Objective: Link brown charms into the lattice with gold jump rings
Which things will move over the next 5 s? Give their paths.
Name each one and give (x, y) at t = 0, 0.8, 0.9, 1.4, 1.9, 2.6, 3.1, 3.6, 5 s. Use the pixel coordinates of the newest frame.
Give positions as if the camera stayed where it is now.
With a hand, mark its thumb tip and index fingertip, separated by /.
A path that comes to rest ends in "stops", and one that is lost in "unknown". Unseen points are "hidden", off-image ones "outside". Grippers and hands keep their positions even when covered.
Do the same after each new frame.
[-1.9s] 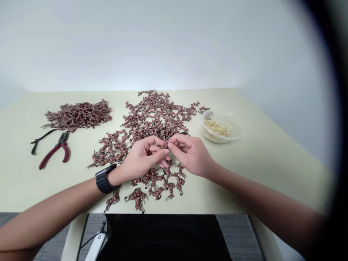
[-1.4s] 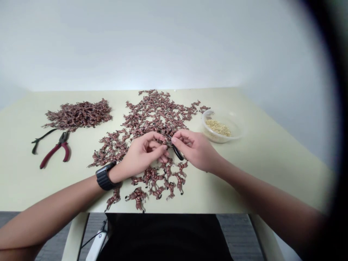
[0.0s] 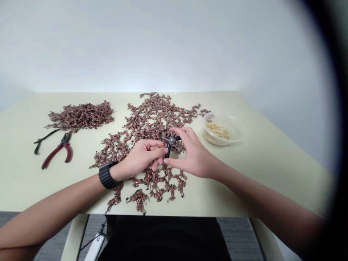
black-handled pliers: (171, 142) (174, 140) (175, 138) (179, 135) (176, 140) (176, 142) (175, 143) (177, 140) (177, 138)
brown horse charm: (163, 147) (164, 145) (163, 143) (157, 136) (155, 138) (155, 140) (155, 140) (159, 139) (158, 137)
left hand: (169, 150)/(164, 159) (169, 147)/(168, 151) (168, 145)/(166, 145) (159, 135)/(162, 139) (159, 139)/(160, 141) (160, 142)/(160, 144) (160, 142)/(161, 143) (158, 136)/(162, 137) (156, 135)/(161, 135)
right hand: (166, 161)/(171, 130) (172, 148)/(172, 138) (173, 146)/(174, 136) (178, 141)/(178, 132) (177, 147)/(177, 137) (176, 149)/(176, 140) (177, 149)/(176, 141) (178, 147)/(178, 139) (178, 146)/(177, 137)

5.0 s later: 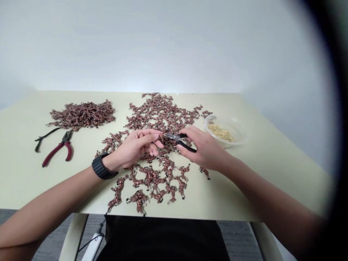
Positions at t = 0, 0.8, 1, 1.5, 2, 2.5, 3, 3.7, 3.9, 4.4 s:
black-handled pliers: (179, 139) (174, 146) (175, 142) (177, 139) (174, 141) (177, 136) (176, 140) (176, 141) (179, 137) (177, 140)
left hand: (158, 136)/(163, 135) (159, 145)/(161, 134) (158, 140)/(161, 130) (158, 134)/(163, 133) (160, 140)/(162, 133) (158, 134)/(160, 131) (160, 136)/(162, 136) (158, 143)/(160, 130) (159, 134)/(162, 132) (159, 135)/(162, 135)
right hand: (180, 147)/(178, 138) (174, 142)/(174, 154) (175, 141)/(174, 151) (176, 145)/(177, 141) (173, 144)/(178, 150) (177, 143)/(178, 141) (177, 147)/(175, 141) (177, 138)/(176, 151) (177, 142)/(178, 141) (177, 147)/(175, 143)

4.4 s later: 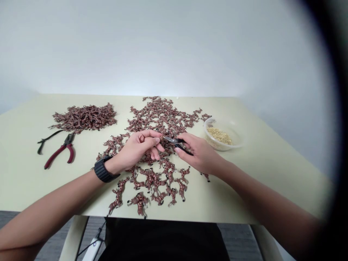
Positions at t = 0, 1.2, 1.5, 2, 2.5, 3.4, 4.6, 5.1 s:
left hand: (160, 138)/(163, 138) (158, 141)/(159, 133) (160, 139)/(162, 137) (162, 146)/(163, 139) (160, 140)/(161, 134) (161, 139)/(163, 137) (162, 146)/(161, 138) (163, 145)/(161, 138)
right hand: (177, 149)/(176, 145) (178, 144)/(178, 150) (177, 150)/(179, 147) (177, 149)/(180, 154) (178, 145)/(180, 149) (177, 150)/(178, 147) (177, 144)/(179, 154) (175, 146)/(180, 155)

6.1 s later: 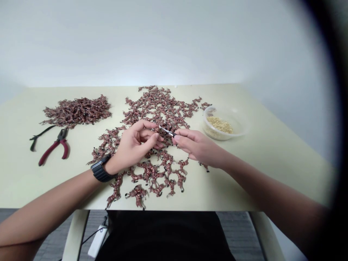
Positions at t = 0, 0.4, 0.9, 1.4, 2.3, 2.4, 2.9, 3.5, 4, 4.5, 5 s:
black-handled pliers: (172, 135) (173, 135) (176, 136) (174, 135) (174, 136) (175, 134) (175, 136) (174, 138) (175, 136) (171, 139) (169, 144)
brown horse charm: (156, 130) (156, 131) (156, 130) (155, 131) (156, 131) (155, 130) (154, 135) (154, 138) (155, 136) (155, 132) (156, 130)
left hand: (161, 137)/(158, 129) (160, 139)/(158, 130) (158, 138)/(158, 127) (156, 131)/(159, 128) (157, 132)/(158, 130) (155, 131)/(157, 128) (157, 141)/(158, 140) (157, 144)/(157, 145) (155, 132)/(163, 141) (159, 136)/(161, 128) (151, 139)/(158, 127)
right hand: (173, 137)/(178, 146) (173, 137)/(177, 146) (177, 133)/(178, 147) (175, 144)/(175, 137) (173, 144)/(177, 140) (174, 142)/(178, 137) (175, 145)/(173, 134) (174, 145)/(174, 135) (176, 143)/(175, 134) (169, 146)/(169, 141) (167, 139)/(167, 153)

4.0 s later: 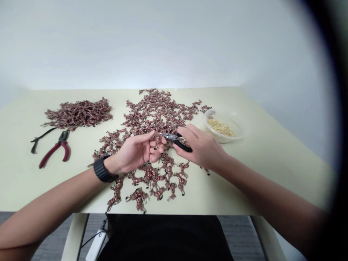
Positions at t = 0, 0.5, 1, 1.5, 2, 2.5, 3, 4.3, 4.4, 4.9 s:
black-handled pliers: (176, 139) (172, 142) (169, 147) (173, 139) (172, 140) (169, 143) (176, 137) (172, 147) (170, 139) (174, 140)
left hand: (156, 135)/(164, 144) (160, 139)/(162, 131) (152, 141)/(159, 130) (159, 134)/(164, 133) (158, 137)/(162, 131) (157, 142)/(162, 133) (158, 136)/(162, 132) (153, 142)/(163, 134) (155, 139)/(161, 130) (160, 139)/(162, 134)
right hand: (177, 146)/(176, 136) (170, 149)/(170, 144) (168, 141)/(168, 156) (172, 146)/(173, 140) (172, 148)/(174, 145) (171, 145)/(174, 154) (174, 146)/(175, 139) (171, 143)/(172, 156) (172, 142)/(174, 151) (173, 148)/(174, 142)

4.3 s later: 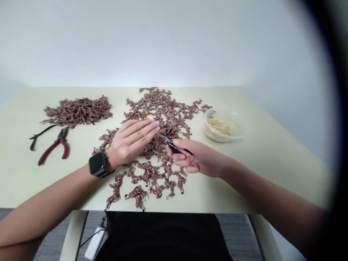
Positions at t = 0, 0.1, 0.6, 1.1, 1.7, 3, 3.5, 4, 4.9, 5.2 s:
black-handled pliers: (172, 146) (170, 138) (174, 138) (175, 138) (174, 140) (175, 145) (174, 139) stops
left hand: (153, 140)/(164, 133) (155, 138)/(161, 128) (160, 137)/(162, 132) (160, 139)/(162, 134) (159, 141)/(162, 133) (156, 142)/(164, 138) (159, 139)/(159, 130) stops
right hand: (171, 141)/(172, 154) (172, 141)/(174, 149) (174, 147)/(175, 141) (175, 147)/(177, 142) (173, 146)/(180, 149) (175, 141)/(178, 156) (174, 147)/(178, 145) (173, 147)/(179, 146) (173, 144)/(177, 149) (173, 143)/(177, 150)

